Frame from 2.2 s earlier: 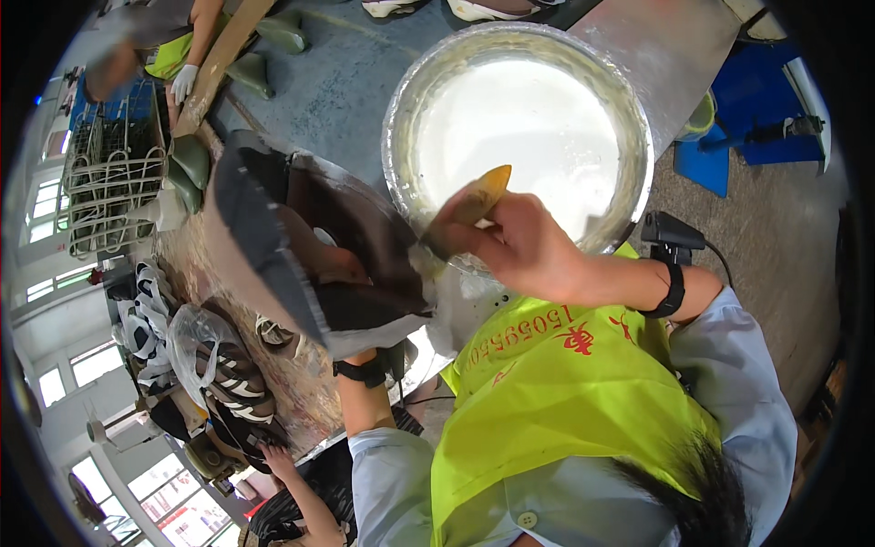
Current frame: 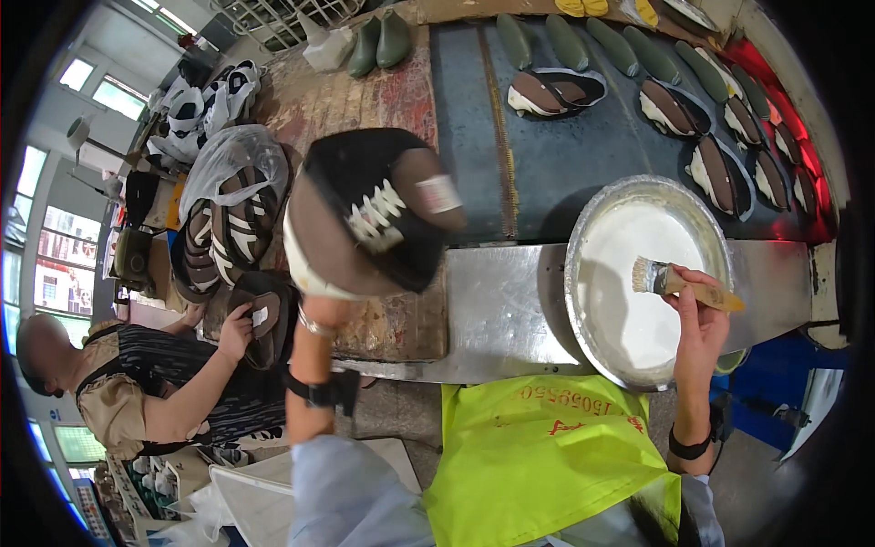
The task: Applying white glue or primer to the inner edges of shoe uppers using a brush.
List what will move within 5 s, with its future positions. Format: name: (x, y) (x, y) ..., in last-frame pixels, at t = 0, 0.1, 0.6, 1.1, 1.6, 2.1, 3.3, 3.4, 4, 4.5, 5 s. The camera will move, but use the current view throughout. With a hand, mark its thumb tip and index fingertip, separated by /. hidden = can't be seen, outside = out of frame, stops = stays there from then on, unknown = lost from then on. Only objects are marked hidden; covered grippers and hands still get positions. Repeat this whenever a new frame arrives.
wooden-handled glue brush: (684, 284) (682, 289) (676, 284) (675, 259) (673, 252) (677, 288) (673, 260) (664, 266) (667, 243) (654, 287) (687, 256)
brown shoe upper: (372, 212) (398, 244) (443, 262) (582, 291) (625, 317) (616, 283) (584, 286) (579, 278) (592, 291) (521, 243) (609, 283)
left hand: (350, 234)/(350, 206) (370, 278)/(371, 257) (392, 298)/(415, 286) (488, 302)/(510, 264) (535, 309)/(549, 276) (507, 282)/(516, 271) (489, 308)/(492, 282) (497, 306)/(492, 280) (496, 318)/(499, 297) (467, 293)/(483, 269) (544, 333)/(545, 327)
right hand: (688, 287)/(686, 272) (686, 289)/(685, 275) (671, 283)/(668, 272) (670, 261)/(665, 250) (666, 257)/(659, 243) (669, 290)/(665, 279) (658, 273)/(654, 262) (663, 262)/(653, 254) (670, 235)/(652, 235) (649, 291)/(653, 286) (684, 253)/(682, 238)

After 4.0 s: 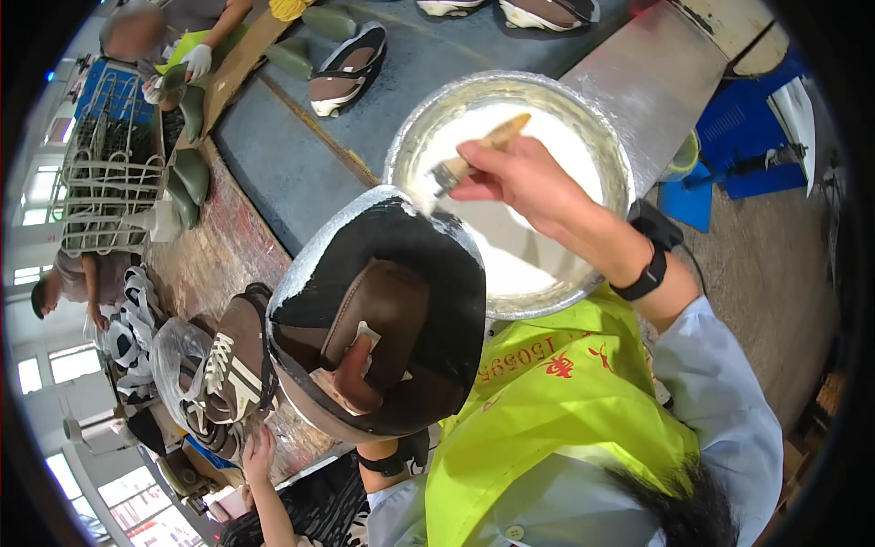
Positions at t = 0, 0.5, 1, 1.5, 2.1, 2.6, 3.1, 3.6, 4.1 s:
wooden-handled glue brush: (472, 155) (510, 195) (490, 156) (515, 218) (508, 152) (501, 238) (488, 276) (471, 224) (525, 141)
brown shoe upper: (376, 312) (303, 318) (396, 284) (373, 266) (394, 275) (413, 266) (380, 240) (346, 277) (305, 105)
left hand: (378, 350)/(362, 338) (350, 344)/(352, 312) (438, 322)/(436, 315) (401, 302)/(385, 284) (430, 322)/(423, 297) (390, 274)/(380, 246) (356, 239)/(327, 220) (371, 286)/(353, 264) (325, 195)/(320, 161)
right hand: (463, 149)/(454, 160) (507, 204)/(511, 193) (482, 158)/(470, 144) (506, 225)/(496, 215) (492, 158)/(485, 140) (497, 248)/(486, 245) (485, 291)/(468, 283) (470, 240)/(458, 226) (506, 159)/(501, 139)

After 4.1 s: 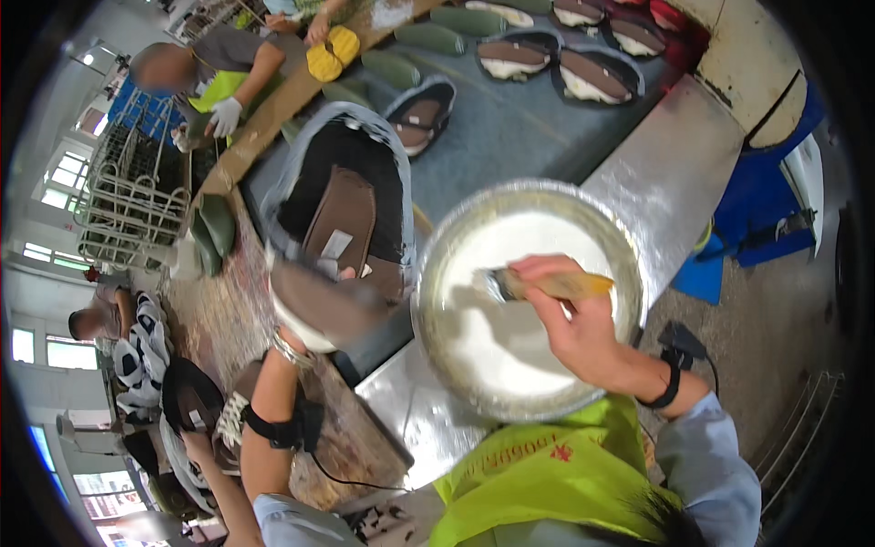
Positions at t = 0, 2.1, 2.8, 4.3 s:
wooden-handled glue brush: (547, 284) (511, 301) (484, 336) (505, 351)
brown shoe upper: (342, 226) (506, 139) stops
brown shoe upper: (243, 414) (330, 451) (445, 439) (406, 354)
left hand: (353, 295)/(351, 266) (321, 470)/(323, 453) (424, 433)/(435, 421) (413, 387)/(404, 369)
right hand: (528, 299)/(525, 283) (513, 307)/(509, 303) (473, 349)/(463, 344) (503, 354)/(495, 345)

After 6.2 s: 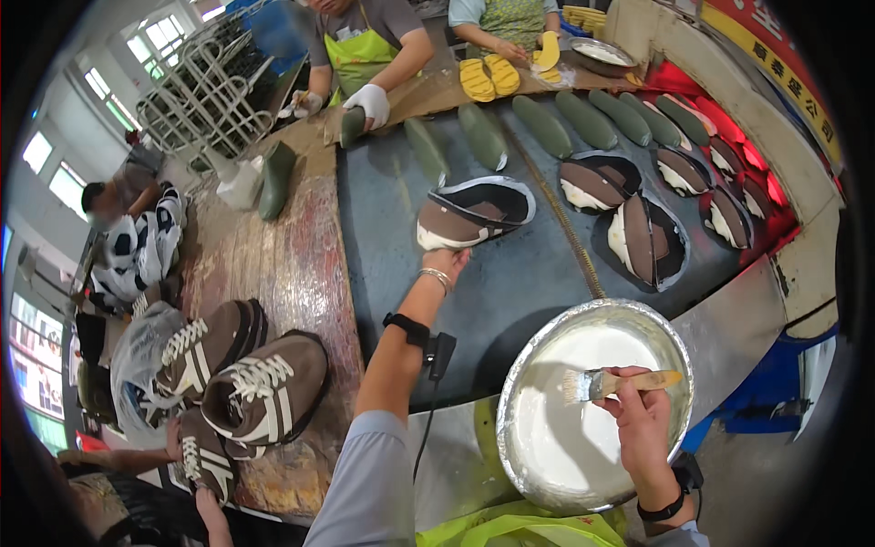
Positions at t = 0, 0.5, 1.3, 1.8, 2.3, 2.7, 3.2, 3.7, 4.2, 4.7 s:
wooden-handled glue brush: (622, 383) (632, 407) (626, 438) (582, 390) (590, 409) (599, 423) (560, 449) (570, 380) (608, 374) (619, 428)
brown shoe upper: (473, 213) (490, 203) stops
brown shoe upper: (267, 390) (277, 393) (249, 410) (401, 459) (469, 472) (454, 461) (442, 465) (464, 483) (452, 483) (445, 477)
left hand: (458, 242)/(460, 238) (293, 351)/(312, 318) (233, 437)/(195, 386) (363, 475)/(381, 457) (448, 469)/(462, 462) (427, 478)/(442, 455) (418, 465)/(424, 443) (450, 492)/(451, 459) (438, 493)/(445, 470) (432, 480)/(435, 462)
right hand: (625, 381)/(617, 371) (645, 407)/(637, 390) (635, 434)/(626, 421) (578, 395)/(577, 387) (584, 415)/(575, 404) (593, 431)/(587, 422) (568, 447)/(558, 443) (549, 395)/(536, 387) (612, 377)/(597, 361) (605, 436)/(606, 424)

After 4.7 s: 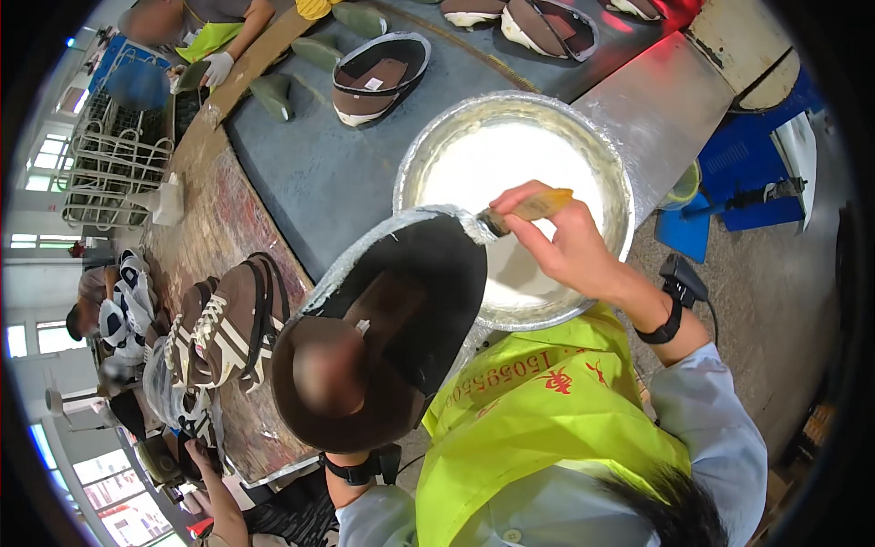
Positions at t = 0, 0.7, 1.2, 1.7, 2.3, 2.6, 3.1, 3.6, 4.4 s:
wooden-handled glue brush: (520, 213) (513, 229) (499, 204) (485, 268) (492, 257) (492, 288) (505, 191) (573, 160) (573, 164)
brown shoe upper: (380, 331) (387, 291) (388, 301) (349, 269) (365, 241) (348, 288) (300, 198) (447, 80) (500, 67)
left hand: (358, 333)/(355, 315) (352, 318)/(331, 297) (363, 329)/(352, 305) (369, 317)/(354, 303) (353, 295)/(351, 280) (318, 279)/(328, 262) (333, 229)/(347, 215) (406, 77)/(415, 77) (461, 77)/(453, 74)
right hand: (507, 227)/(501, 214) (506, 220)/(500, 225) (493, 196)/(485, 204) (480, 270)/(471, 259) (477, 263)/(470, 252) (481, 304)/(465, 298) (493, 196)/(483, 183) (575, 161)/(570, 150) (574, 164)/(568, 155)

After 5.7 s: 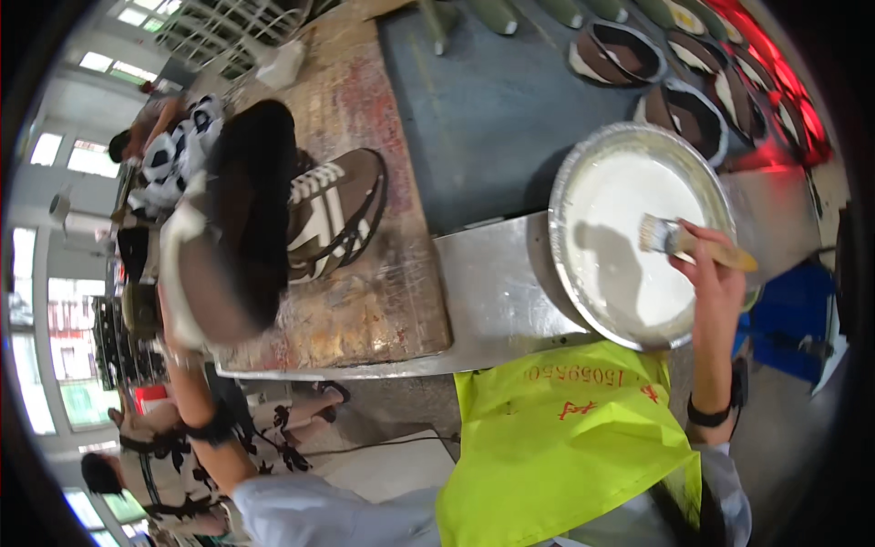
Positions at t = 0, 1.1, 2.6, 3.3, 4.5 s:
wooden-handled glue brush: (694, 243) (649, 230) (635, 262) (627, 277) (672, 217)
brown shoe upper: (230, 226) (540, 281) (551, 202) (525, 188) (518, 78)
left hand: (198, 272)/(172, 232) (485, 282)/(501, 250) (489, 246)/(496, 232) (485, 220)/(484, 198) (471, 114)/(471, 98)
right hand: (702, 244)/(695, 230) (642, 237)/(632, 228) (631, 261)/(624, 251) (622, 283)/(620, 267) (671, 218)/(662, 206)

